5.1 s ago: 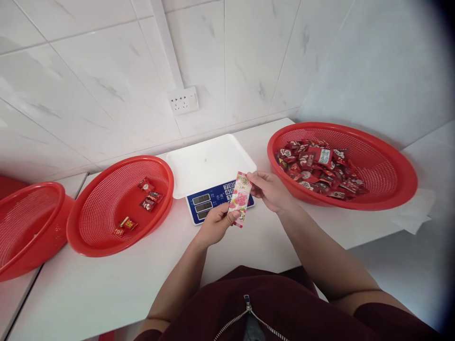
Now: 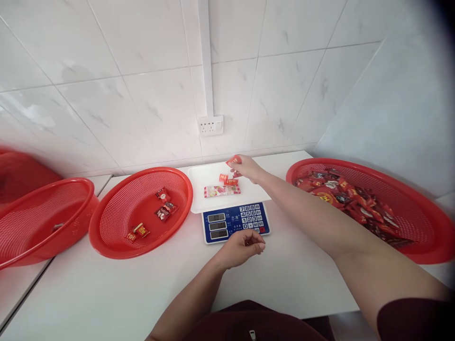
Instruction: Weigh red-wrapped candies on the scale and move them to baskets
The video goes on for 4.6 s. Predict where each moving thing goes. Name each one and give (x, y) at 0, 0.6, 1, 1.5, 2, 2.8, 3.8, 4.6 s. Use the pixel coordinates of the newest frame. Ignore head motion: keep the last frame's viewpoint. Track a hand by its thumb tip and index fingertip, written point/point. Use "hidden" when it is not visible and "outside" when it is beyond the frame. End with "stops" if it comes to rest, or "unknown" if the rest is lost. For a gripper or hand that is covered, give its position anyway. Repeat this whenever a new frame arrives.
bunch of small orange-red candies: (231, 174) (232, 185) stops
red candy packet with gold emblem: (325, 197) (325, 197) (325, 197) (325, 197) (338, 188) (235, 173) stops
dark red candy packet with white print: hidden hidden hidden (256, 240) (255, 239) (254, 236) (268, 257) (264, 261)
left hand: (266, 246)/(264, 248) (267, 244)/(265, 246) (263, 230)/(263, 226) (267, 233)/(266, 235) (264, 232)/(263, 234) (264, 240)/(259, 225) (282, 260)/(277, 258) (266, 255)/(265, 250)
right hand: (227, 163)/(229, 163) (251, 176)/(248, 166) (257, 228)/(247, 210) (320, 199)/(323, 182) (329, 188)/(326, 181) (248, 192)/(244, 182) (281, 252)/(282, 259) (275, 258)/(271, 262)

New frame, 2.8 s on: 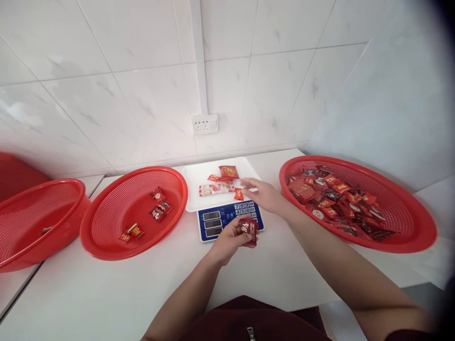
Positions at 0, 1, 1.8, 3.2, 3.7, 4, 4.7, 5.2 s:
dark red candy packet with white print: (248, 232) (262, 252) (258, 256) (254, 252) (331, 209) stops
left hand: (257, 235)/(253, 221) (274, 255)/(270, 253) (259, 250)/(259, 246) (256, 246)/(255, 240) (255, 245)/(255, 240) (253, 246)/(254, 242) (188, 219)/(192, 208) (198, 222)/(205, 211)
right hand: (242, 190)/(239, 180) (273, 247)/(274, 254) (268, 253)/(265, 257) (269, 252)/(269, 259) (347, 200)/(332, 203) (345, 190)/(340, 183) (270, 250)/(257, 231) (274, 256)/(260, 244)

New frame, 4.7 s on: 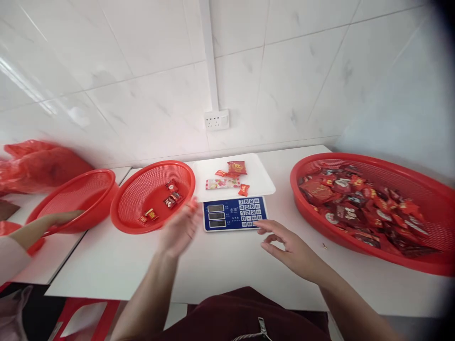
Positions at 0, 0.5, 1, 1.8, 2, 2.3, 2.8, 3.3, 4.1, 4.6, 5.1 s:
dark red candy packet with white print: (347, 214) (347, 214) (351, 212) (378, 191) (370, 194) (313, 210) (256, 228) (264, 235) (251, 246) stops
small orange-red candy: hidden hidden hidden hidden hidden (303, 234) (243, 231) (248, 239) (245, 256) stops
red plastic mesh basket: (154, 196) (154, 196) (154, 196) (154, 196) (154, 196) (154, 196) (154, 196) (154, 196) (154, 196) (147, 191) (141, 186)
left hand: (188, 207)/(191, 197) (195, 210)/(202, 201) (261, 256)/(265, 251) (258, 253)/(263, 248) (258, 252)/(264, 247) (261, 243)/(266, 234) (247, 234)/(241, 232) (244, 230)/(244, 234) (218, 224)/(226, 231) (154, 206)/(175, 205) (206, 196)/(208, 219)
right hand: (262, 244)/(251, 224) (268, 251)/(257, 239) (351, 221)/(341, 202) (364, 188)/(357, 188) (362, 187)/(359, 191) (308, 206)/(304, 209) (249, 237)/(250, 222) (253, 234)/(256, 226) (246, 252)/(244, 242) stops

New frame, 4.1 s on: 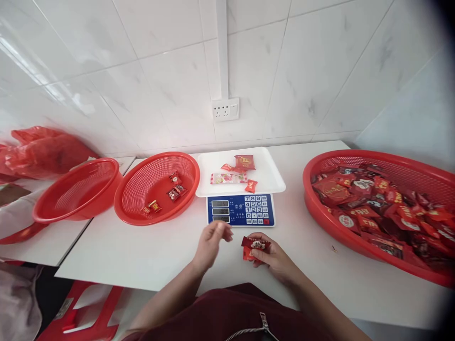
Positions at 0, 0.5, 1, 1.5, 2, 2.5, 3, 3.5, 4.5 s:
dark red candy packet with white print: (255, 244) (256, 243) (256, 243) (256, 242) (255, 240) (251, 243) (263, 236) (250, 243) (381, 197)
small orange-red candy: (249, 255) (250, 254) (249, 255) (250, 255) (250, 246) (246, 248) (244, 239) hidden hidden
red plastic mesh basket: (157, 189) (150, 182) (144, 177) stops
left hand: (223, 221)/(231, 228) (158, 198)/(179, 199) (211, 192)/(213, 216) (236, 230)/(231, 202) (250, 246)/(254, 234) (248, 246)/(248, 234) (245, 236)/(244, 229) (247, 236)/(248, 238) (234, 230)/(237, 228)
right hand: (251, 250)/(249, 240) (254, 250)/(250, 239) (253, 250)/(249, 238) (254, 251)/(249, 239) (256, 242)/(251, 233) (253, 244)/(247, 233) (263, 237)/(258, 232) (253, 244)/(252, 241) (376, 202)/(387, 195)

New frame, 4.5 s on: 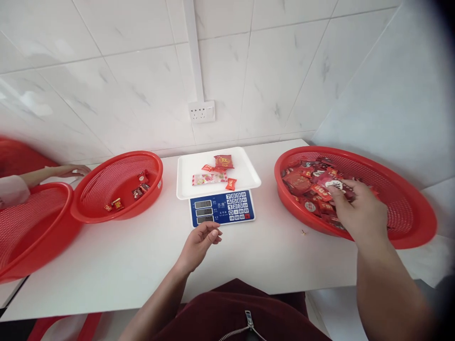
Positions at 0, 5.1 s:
dark red candy packet with white print: (332, 185) (315, 196)
red plastic mesh basket: (117, 187) (125, 212)
left hand: (218, 230)/(220, 227) (86, 231)/(84, 228)
right hand: (329, 189)/(337, 183) (309, 197)/(307, 188)

